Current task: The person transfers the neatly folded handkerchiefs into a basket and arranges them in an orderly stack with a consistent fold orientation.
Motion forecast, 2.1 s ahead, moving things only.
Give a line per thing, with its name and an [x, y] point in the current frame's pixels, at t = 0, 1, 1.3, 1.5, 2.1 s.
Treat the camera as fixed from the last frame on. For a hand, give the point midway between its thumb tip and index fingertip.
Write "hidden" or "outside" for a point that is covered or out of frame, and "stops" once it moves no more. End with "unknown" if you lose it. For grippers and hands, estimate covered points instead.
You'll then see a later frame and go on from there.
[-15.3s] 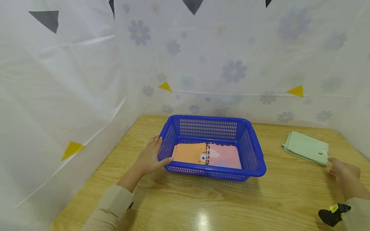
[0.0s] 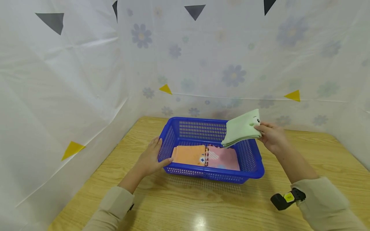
folded light green handkerchief: [242, 128] [227, 135] [224, 136] [221, 138] [213, 139]
right hand: [255, 123] [240, 130] [237, 131] [235, 133] [227, 135]

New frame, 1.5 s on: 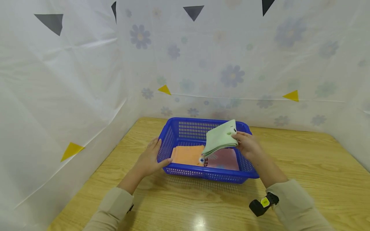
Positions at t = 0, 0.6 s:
folded light green handkerchief: [220, 138] [212, 139]
right hand: [234, 133] [226, 135]

